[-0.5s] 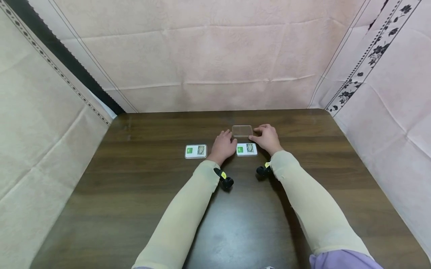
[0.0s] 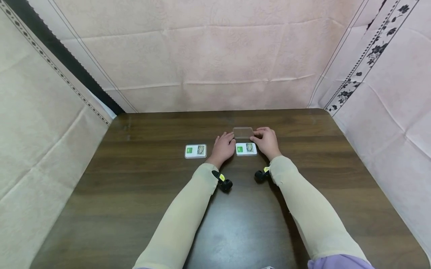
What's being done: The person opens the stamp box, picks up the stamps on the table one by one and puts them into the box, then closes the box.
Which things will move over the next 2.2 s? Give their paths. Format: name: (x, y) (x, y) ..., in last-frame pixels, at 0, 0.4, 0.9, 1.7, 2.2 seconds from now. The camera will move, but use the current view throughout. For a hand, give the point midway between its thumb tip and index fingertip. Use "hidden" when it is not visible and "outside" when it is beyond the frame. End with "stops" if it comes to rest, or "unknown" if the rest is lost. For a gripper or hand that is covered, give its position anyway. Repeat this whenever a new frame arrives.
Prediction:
clear plastic box lid: (243, 133) (245, 137) (246, 145) stops
left hand: (233, 137) (235, 140) (235, 149) (236, 153) (236, 155)
right hand: (251, 135) (253, 138) (254, 149) (254, 152) (254, 153)

